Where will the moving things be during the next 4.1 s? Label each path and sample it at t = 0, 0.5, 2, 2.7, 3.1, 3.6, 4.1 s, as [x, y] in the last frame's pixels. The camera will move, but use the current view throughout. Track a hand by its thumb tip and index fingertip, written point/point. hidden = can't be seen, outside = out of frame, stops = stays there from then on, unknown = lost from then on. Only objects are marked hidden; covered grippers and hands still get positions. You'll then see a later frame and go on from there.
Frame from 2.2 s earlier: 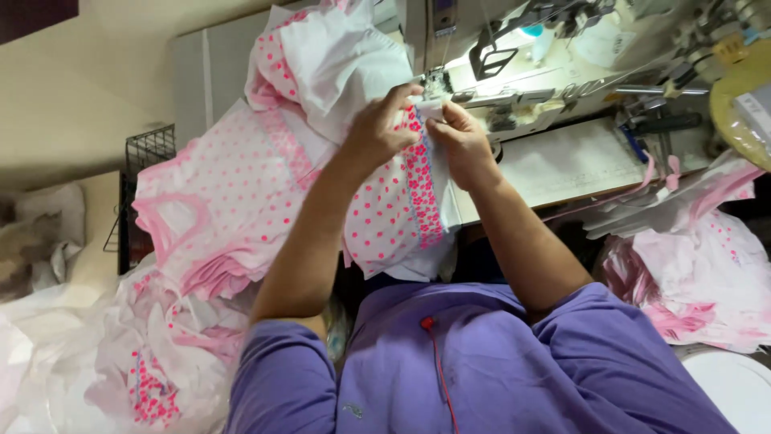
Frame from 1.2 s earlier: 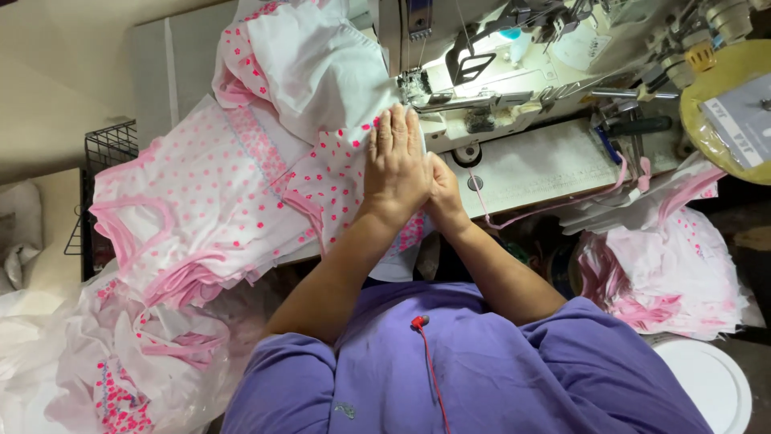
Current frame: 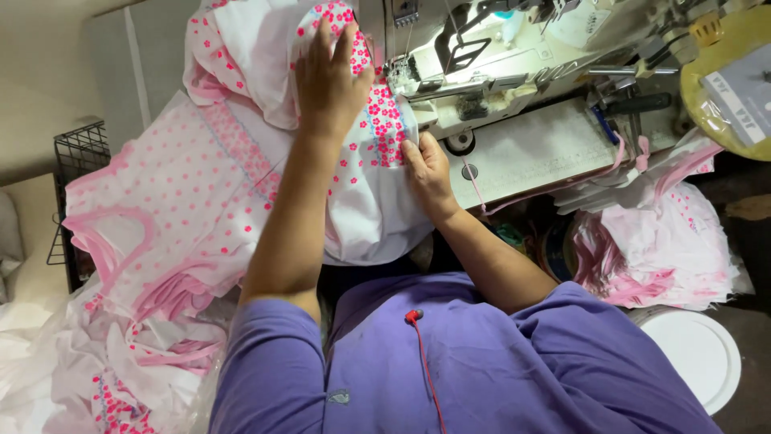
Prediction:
white top with pink flowers: [361, 151] [352, 131] [336, 90] [315, 93] [292, 78] stops
white top with pink flowers: [175, 193] [175, 193] [175, 193] [175, 193] [175, 193] [160, 212] [325, 271]
left hand: [365, 67]/[350, 25] [363, 208]/[368, 196] [416, 156]/[415, 120] [307, 135]/[311, 129] [283, 161]/[273, 158] [260, 201]/[255, 191] [203, 235]/[209, 213]
right hand: [407, 142]/[416, 158] [410, 138]/[408, 152] [412, 135]/[417, 157] [412, 154]/[412, 163] [377, 176]/[378, 183] [273, 188]/[258, 179] [403, 187]/[402, 187]

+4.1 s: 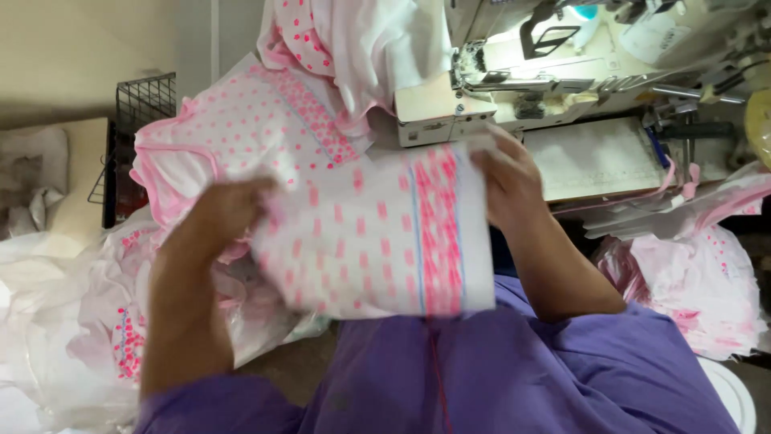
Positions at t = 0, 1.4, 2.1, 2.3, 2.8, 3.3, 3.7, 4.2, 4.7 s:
white top with pink flowers: [373, 235] [390, 160] [418, 136] [426, 129] [421, 112] [434, 130] [426, 123] [426, 125] [435, 123]
left hand: [263, 183]/[271, 164] [475, 121]/[468, 78] [453, 92]/[451, 49] [447, 67]/[437, 28] [409, 198]/[425, 186] [408, 217]/[424, 205] [408, 193]/[427, 181] [402, 137]/[423, 122] [405, 158]/[402, 97]
right hand: [468, 164]/[465, 166] [470, 130]/[461, 141] [466, 128]/[478, 148] [466, 129]/[480, 148] [473, 146]/[478, 136] [486, 153]/[480, 153] [469, 151]/[464, 156] [472, 135]/[468, 145] [473, 144]/[474, 138]

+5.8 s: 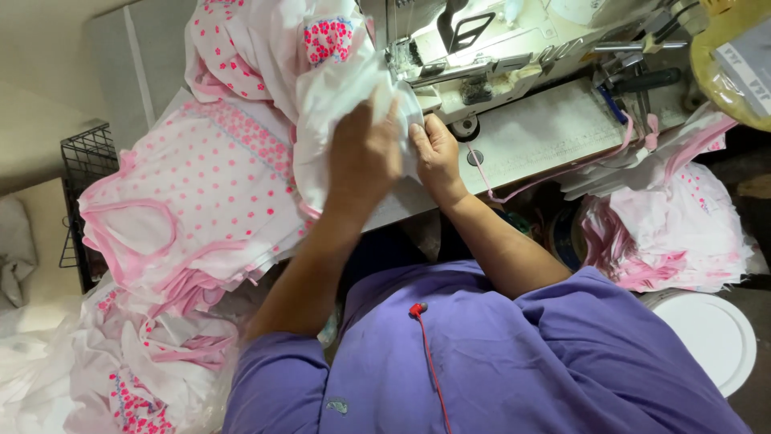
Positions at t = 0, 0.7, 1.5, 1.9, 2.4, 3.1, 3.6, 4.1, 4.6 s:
white top with pink flowers: [343, 96] [352, 69] [267, 40] stops
white top with pink flowers: [193, 193] [193, 193] [193, 193] [189, 199] [283, 258] [366, 182] [374, 187] [349, 195] [366, 179]
left hand: [389, 133]/[396, 94] [340, 95]/[356, 83] [304, 181]/[295, 175] [296, 183]/[293, 179] [205, 367]/[233, 326] [387, 96]/[387, 65] [372, 107]/[392, 95] [408, 135]/[396, 99] [413, 121]/[402, 90]
right hand: [414, 125]/[419, 143] [413, 129]/[416, 146] [369, 173]/[367, 173] [299, 191]/[281, 158] [402, 299]/[409, 281] [410, 113]/[416, 97] [415, 117]/[402, 128] [407, 153]/[405, 160] [421, 129]/[414, 137]

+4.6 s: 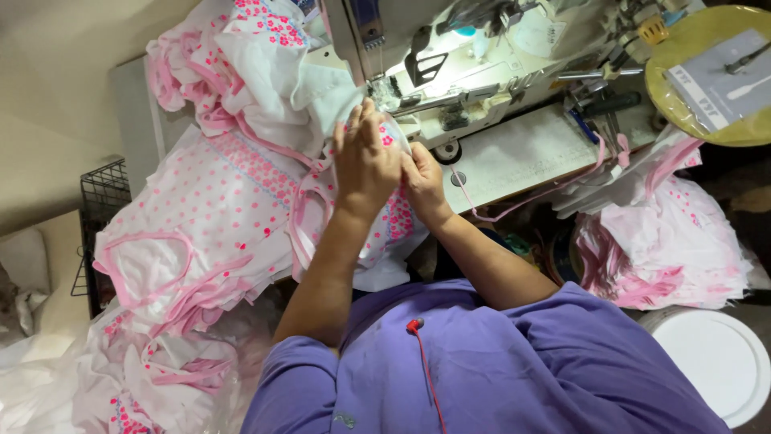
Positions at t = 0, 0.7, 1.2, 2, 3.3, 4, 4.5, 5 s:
white top with pink flowers: [355, 199] [356, 162] [349, 148] [360, 163] [355, 152] [334, 103] [325, 110] [271, 116]
left hand: [394, 145]/[383, 118] [315, 191]/[324, 176] [352, 227]/[359, 218] [353, 276]/[363, 260] [340, 198]/[344, 180] [393, 154]/[395, 130] [296, 112]/[306, 112] [284, 171]/[282, 167]
right hand: [405, 152]/[399, 160] [398, 156]/[397, 167] [394, 154]/[392, 166] [426, 174]/[417, 175] [401, 150]/[400, 159] [394, 146]/[405, 168] [402, 166]/[400, 180] [392, 180]/[391, 188]

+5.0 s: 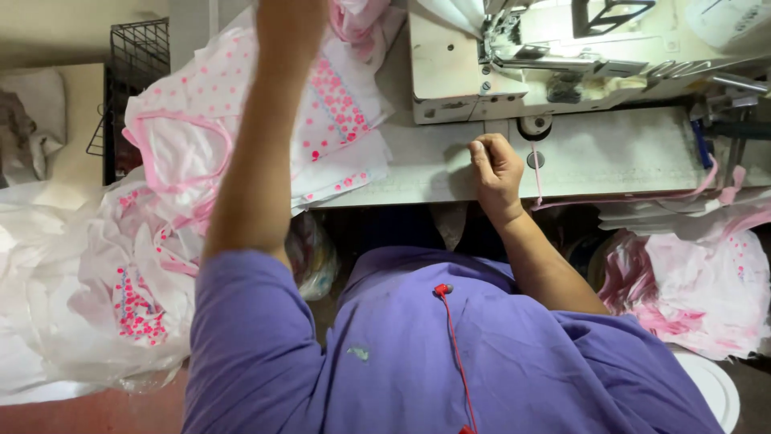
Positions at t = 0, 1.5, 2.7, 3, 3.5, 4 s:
white top with pink flowers: [355, 18] outside stops
white top with pink flowers: [235, 115] [408, 155] [394, 135] [392, 130] [424, 83] [431, 49]
left hand: [355, 90]/[353, 85] [462, 85]/[481, 46] [504, 102]/[496, 54] [500, 103]/[498, 60] [475, 59]/[475, 11] [463, 77]/[470, 44]
right hand: [476, 140]/[471, 148] [482, 82]/[488, 66] [495, 103]/[482, 121] [492, 108]/[489, 123] stops

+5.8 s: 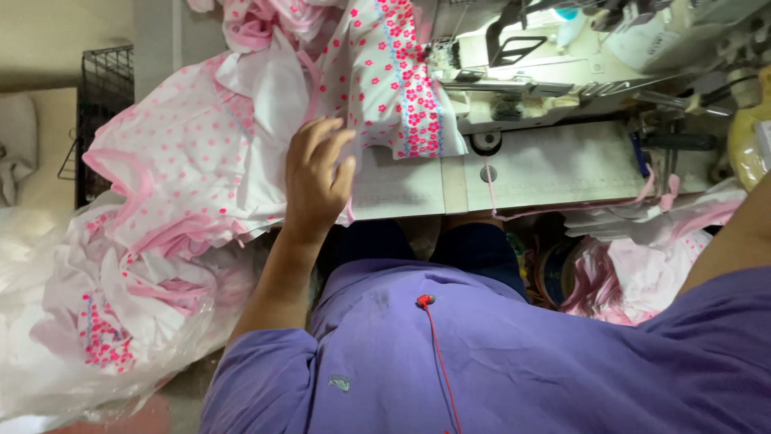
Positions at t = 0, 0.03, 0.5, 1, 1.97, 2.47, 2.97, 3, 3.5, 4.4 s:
white top with pink flowers: [385, 84] [385, 84] [376, 74] [385, 79] [382, 88] [363, 77] [339, 63] [337, 63] [330, 90] [223, 234]
blue-handled thread snips: [638, 154] [638, 154] [638, 154] [638, 154] [638, 154] [630, 148] [496, 167] [474, 160] [384, 106] [370, 184]
left hand: [349, 155]/[354, 135] [359, 144]/[365, 123] [416, 51]/[403, 13] [400, 52]/[394, 32] [406, 40]/[404, 6] unknown

